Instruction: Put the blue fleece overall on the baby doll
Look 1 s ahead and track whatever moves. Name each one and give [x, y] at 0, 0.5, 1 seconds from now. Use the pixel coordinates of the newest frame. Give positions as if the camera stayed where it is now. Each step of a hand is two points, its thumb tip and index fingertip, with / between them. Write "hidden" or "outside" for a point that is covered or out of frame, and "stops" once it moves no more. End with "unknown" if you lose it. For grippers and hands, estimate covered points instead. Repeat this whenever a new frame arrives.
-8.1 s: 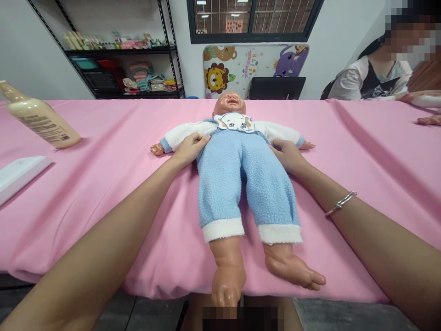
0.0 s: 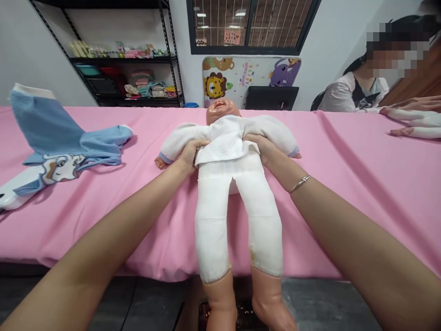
left hand: [211, 144]/[212, 145] [213, 144]/[213, 145] [212, 156]/[212, 157]

